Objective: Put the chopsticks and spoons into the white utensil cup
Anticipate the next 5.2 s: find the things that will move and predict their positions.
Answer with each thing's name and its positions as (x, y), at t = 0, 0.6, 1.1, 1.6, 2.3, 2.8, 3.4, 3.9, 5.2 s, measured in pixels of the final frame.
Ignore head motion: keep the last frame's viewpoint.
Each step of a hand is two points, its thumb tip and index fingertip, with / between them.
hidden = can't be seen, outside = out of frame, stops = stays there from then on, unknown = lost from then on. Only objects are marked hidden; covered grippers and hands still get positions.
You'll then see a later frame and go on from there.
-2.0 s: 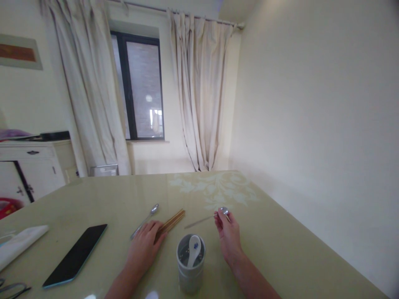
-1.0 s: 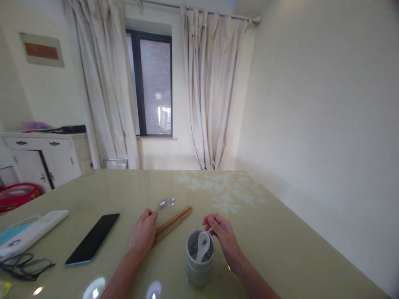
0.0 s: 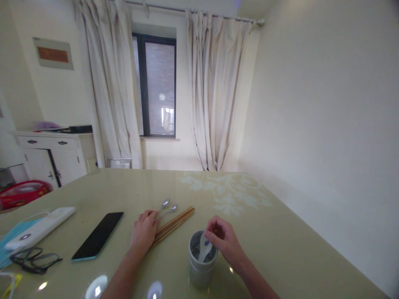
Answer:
white ceramic spoon: (204, 246) (204, 247) (206, 243) (212, 216) (172, 209) (163, 212) stops
small long-handled metal spoon: (164, 213) (166, 215) (166, 214) (169, 220) stops
large metal spoon: (160, 209) (168, 213) (169, 213) (176, 215) stops
left hand: (155, 218)/(159, 215) (158, 219)/(162, 218) (158, 219)/(163, 218) (163, 220)/(167, 221) (164, 215)/(170, 212) (155, 215)/(160, 213) (170, 222)/(171, 225) (188, 230)/(189, 234) (177, 229)/(177, 233)
right hand: (203, 231)/(209, 234) (203, 232)/(206, 235) (206, 227)/(210, 232) (223, 209)/(222, 214) (208, 218)/(209, 219) (208, 219)/(208, 221) (208, 219)/(207, 221) (203, 221)/(202, 228) (210, 216)/(203, 218)

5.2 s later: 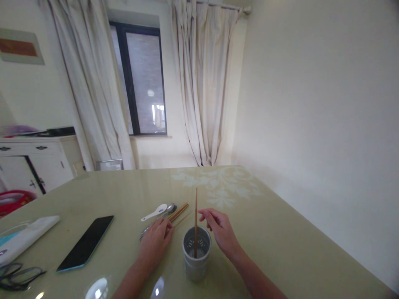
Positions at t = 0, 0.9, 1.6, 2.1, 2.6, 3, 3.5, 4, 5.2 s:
wooden chopstick: (175, 226) (226, 208) hidden hidden hidden hidden hidden hidden hidden
wooden chopstick: hidden hidden (194, 220) (236, 198) hidden hidden hidden hidden hidden
wooden chopstick: hidden hidden hidden hidden (181, 223) (198, 217) (222, 207) hidden hidden
wooden chopstick: hidden hidden hidden hidden hidden hidden hidden (190, 224) (181, 228)
wooden chopstick: hidden hidden hidden hidden hidden hidden hidden (164, 223) (193, 219)
left hand: (171, 227)/(172, 231) (167, 226)/(169, 227) (186, 230)/(187, 233) (166, 225)/(169, 226) (174, 226)/(175, 231) (187, 229)/(189, 230) (161, 225)/(164, 226) (182, 228)/(182, 234) (179, 226)/(183, 230)
right hand: (203, 211)/(197, 214) (235, 195)/(230, 195) (193, 220)/(193, 229) (242, 193)/(238, 193) (201, 214)/(201, 223) (201, 212)/(200, 217) (227, 198)/(223, 200) (193, 220)/(194, 231) (194, 220)/(198, 231)

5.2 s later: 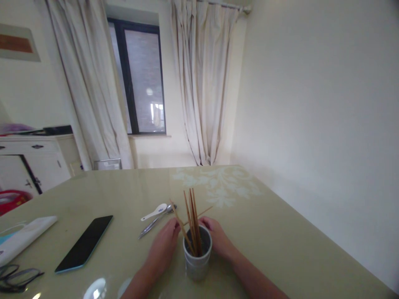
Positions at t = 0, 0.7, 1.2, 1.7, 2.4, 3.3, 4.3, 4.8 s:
white ceramic spoon: (156, 211) (156, 211) (156, 211) (156, 211) (156, 211) (156, 211) (172, 216) (206, 207)
small long-handled metal spoon: (159, 221) (159, 221) (159, 221) (159, 221) (172, 218) (200, 217) (202, 225) (202, 225)
large metal spoon: (160, 218) (160, 218) (172, 218) (181, 222) (224, 201) (186, 227) stops
wooden chopstick: (193, 218) (236, 199) hidden hidden hidden hidden hidden hidden
left hand: (179, 225)/(183, 229) (156, 222)/(159, 218) (162, 224)/(165, 224) (177, 222)/(178, 225) (174, 222)/(176, 223) unknown
right hand: (195, 219)/(198, 230) (242, 192)/(238, 196) (192, 223)/(194, 237) (194, 216)/(194, 225) (238, 193)/(234, 195) (203, 210)/(202, 219) (211, 208)/(208, 222) (212, 204)/(210, 211)

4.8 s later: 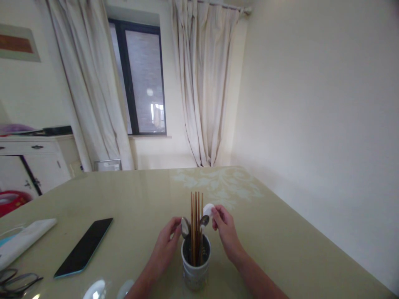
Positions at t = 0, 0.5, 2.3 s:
left hand: (184, 223)/(187, 226) (191, 287)/(205, 245) (194, 236)/(182, 245)

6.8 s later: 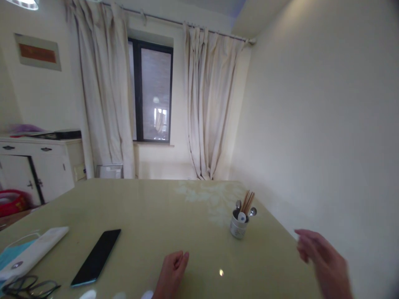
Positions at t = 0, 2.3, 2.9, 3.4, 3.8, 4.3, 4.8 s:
white utensil cup: (239, 225) hidden (195, 256) stops
bunch of wooden chopsticks: (247, 205) (171, 201) (165, 214) (163, 229) stops
left hand: (187, 252)/(175, 267) (164, 187)/(167, 192) (170, 218)/(164, 232) (162, 237)/(156, 239) (160, 236)/(160, 231) (161, 238)/(158, 227) (162, 238)/(160, 226)

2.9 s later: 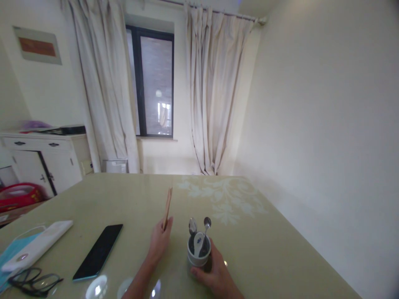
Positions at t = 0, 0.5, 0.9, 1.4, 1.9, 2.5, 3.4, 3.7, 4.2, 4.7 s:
white utensil cup: (199, 255) (199, 255) (200, 255) (199, 255) (198, 252) (198, 247) (198, 244) (198, 247) (201, 249) (201, 251)
small long-handled metal spoon: (206, 230) (206, 230) (206, 230) (206, 230) (206, 230) (206, 230) (206, 230) (206, 230) (206, 230) (221, 213)
bunch of wooden chopsticks: (167, 211) (166, 225) (168, 225) (165, 226) (167, 226) (168, 229) stops
left hand: (172, 214)/(167, 229) (166, 232)/(159, 234) (164, 232)/(163, 226) (164, 233)/(162, 222) (166, 233)/(164, 221) (167, 236)/(161, 226) (185, 235)/(188, 225) (191, 238)/(195, 232) stops
right hand: (193, 271)/(198, 238) (193, 272)/(198, 239) (194, 272)/(197, 239) (194, 271)/(197, 240) (193, 268)/(194, 239) (192, 263)/(195, 235) (192, 261)/(195, 235) (213, 243)/(204, 229) (209, 218)/(207, 222) (236, 203)/(237, 207)

